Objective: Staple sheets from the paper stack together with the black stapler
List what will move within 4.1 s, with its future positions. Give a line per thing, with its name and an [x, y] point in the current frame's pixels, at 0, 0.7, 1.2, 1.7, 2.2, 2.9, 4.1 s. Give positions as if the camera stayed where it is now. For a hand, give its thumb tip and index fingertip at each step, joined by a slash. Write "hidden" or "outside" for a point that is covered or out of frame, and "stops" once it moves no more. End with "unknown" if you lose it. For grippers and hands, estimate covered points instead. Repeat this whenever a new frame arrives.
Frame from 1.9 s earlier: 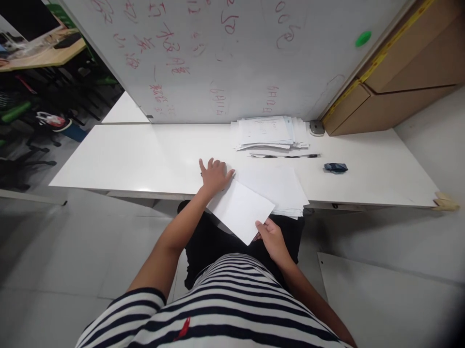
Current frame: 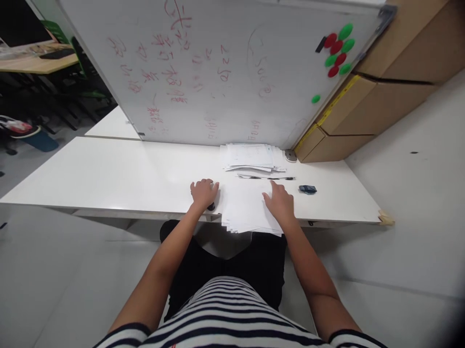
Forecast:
set of white sheets: hidden [245, 162] [244, 159] [243, 160] [243, 159] [244, 159] [256, 152]
left hand: [217, 182]/[213, 183] [216, 182]/[213, 184] [217, 182]/[213, 184] [215, 182]/[211, 185] [214, 183]/[211, 185] [215, 183]/[211, 185] [205, 178]/[209, 177]
right hand: [264, 191]/[270, 179] [253, 165]/[251, 164] [254, 163]/[254, 166] [251, 165]/[252, 169] [250, 168]/[250, 165] [249, 168]/[250, 166] [275, 167]/[277, 179]

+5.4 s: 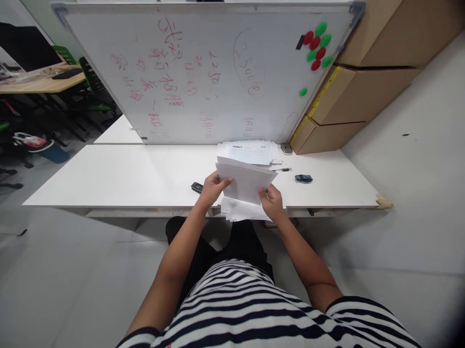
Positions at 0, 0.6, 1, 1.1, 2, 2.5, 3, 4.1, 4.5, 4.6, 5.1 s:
black stapler: [198, 188] [198, 188] [198, 188] [198, 188] [198, 188] [198, 188] [201, 190] [202, 192] [201, 192] [199, 191] [205, 195]
set of white sheets: [245, 180] [247, 181] [244, 190] [244, 191] [197, 165] [242, 185] [239, 206] [232, 208] stops
left hand: [232, 179]/[231, 174] [234, 180]/[231, 177] [235, 187]/[233, 181] [236, 188]/[235, 183] [197, 174]/[194, 171] [225, 190]/[223, 184] [206, 194]/[205, 186] [206, 197]/[206, 188] [216, 178]/[214, 176] [217, 181]/[216, 176] [205, 179]/[208, 184]
right hand: [259, 189]/[254, 186] [257, 191]/[256, 184] [253, 194]/[253, 189] [253, 194]/[253, 190] [255, 221]/[246, 207] [252, 205]/[249, 207] [252, 216]/[251, 212] [242, 216]/[241, 213] [240, 221]/[241, 217] [239, 221]/[240, 217] [246, 217]/[245, 212]

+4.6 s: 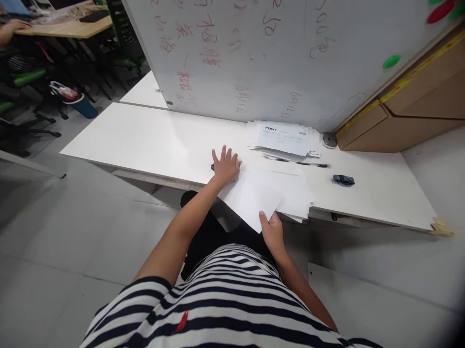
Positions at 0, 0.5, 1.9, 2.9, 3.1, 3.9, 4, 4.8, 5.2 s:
black stapler: [222, 171] [230, 178] stops
set of white sheets: [251, 198] [255, 198] [276, 188] stops
set of white sheets: hidden hidden hidden [277, 137] [279, 134] [279, 137] [279, 138] [293, 113] [287, 152]
left hand: [243, 164]/[243, 159] [230, 159]/[232, 166] [227, 158]/[226, 166] [227, 158]/[227, 167] [227, 158]/[226, 167] [227, 158]/[226, 167] [227, 158]/[226, 166] [227, 158]/[227, 166] [232, 145]/[240, 147]
right hand: [261, 213]/[261, 207] [270, 210]/[268, 204] [294, 174]/[304, 159] [288, 147]/[285, 148] [290, 143]/[288, 145] [289, 145]/[287, 141] [289, 145]/[287, 142] [298, 137]/[297, 139] [299, 174]/[295, 167]

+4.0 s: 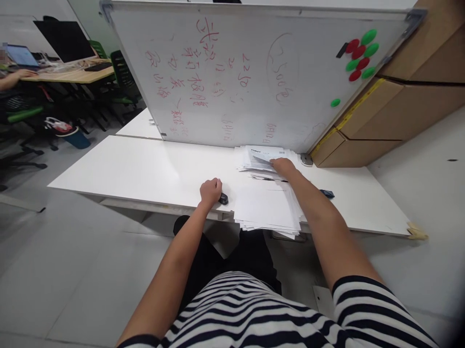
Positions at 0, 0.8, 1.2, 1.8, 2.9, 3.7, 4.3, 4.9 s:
set of white sheets: [263, 159] [271, 140] [269, 174] [261, 183] [277, 181] [256, 181] [269, 192] [252, 216]
left hand: [218, 181]/[218, 189] [218, 181]/[218, 188] [221, 170]/[228, 171] [246, 179]/[240, 172] [259, 187]/[259, 182] [246, 185]/[243, 183] [244, 197]/[240, 190] [227, 189]/[221, 195]
right hand: [273, 166]/[271, 163] [278, 159]/[277, 160] [281, 192]/[278, 186] [284, 190]/[280, 178] [285, 193]/[284, 184] [282, 210]/[278, 203] [280, 216]/[277, 213] [271, 230]/[267, 227]

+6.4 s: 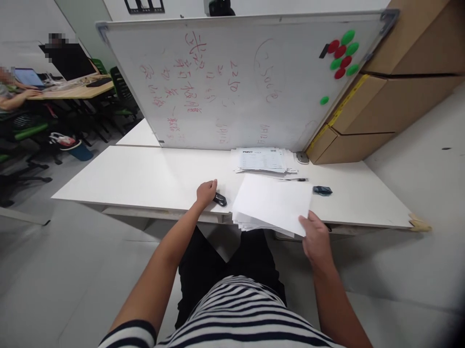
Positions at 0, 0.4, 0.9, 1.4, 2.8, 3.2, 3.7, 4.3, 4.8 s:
set of white sheets: [274, 203] [265, 205] [261, 206] [263, 203] [262, 210] stops
set of sheets with printed PONY table: hidden hidden hidden hidden [257, 161] [257, 159] [273, 156] [269, 169] [266, 170]
left hand: [216, 180]/[214, 192] [214, 180]/[214, 192] [214, 181]/[214, 192] [213, 181]/[214, 192] [214, 180]/[213, 190] [214, 180]/[214, 191] [221, 177]/[219, 179] [244, 166]/[236, 171] [249, 174]/[252, 165]
right hand: [298, 215]/[295, 208] [291, 218]/[288, 214] [288, 220]/[285, 219] [292, 212]/[295, 207] [273, 168]/[273, 168] [269, 165]/[273, 166] [283, 177]/[285, 184] [285, 192]/[285, 194] [284, 192]/[281, 186]

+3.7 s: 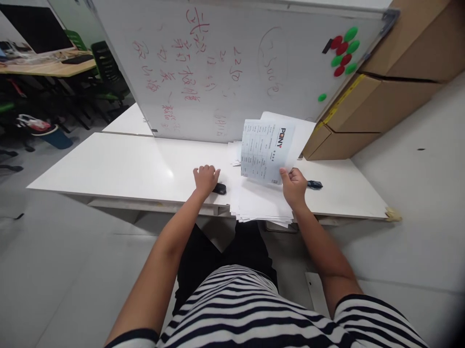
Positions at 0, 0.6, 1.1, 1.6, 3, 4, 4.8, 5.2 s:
set of sheets with printed PONY table: [272, 150] [270, 161] [268, 163] [266, 187] [268, 193] [245, 210] [235, 211] [240, 207]
left hand: [220, 170]/[217, 173] [247, 158]/[238, 163] [253, 166]/[255, 158] [260, 187]/[259, 183] [242, 193]/[240, 187] [220, 182]/[216, 188] [230, 178]/[226, 176] [228, 174]/[224, 173]
right hand: [282, 170]/[283, 177] [284, 185]/[283, 187] [284, 185]/[280, 179] [268, 191]/[267, 188] [275, 215]/[272, 210] [259, 222]/[257, 219] [251, 223]/[248, 217] [259, 219]/[254, 217]

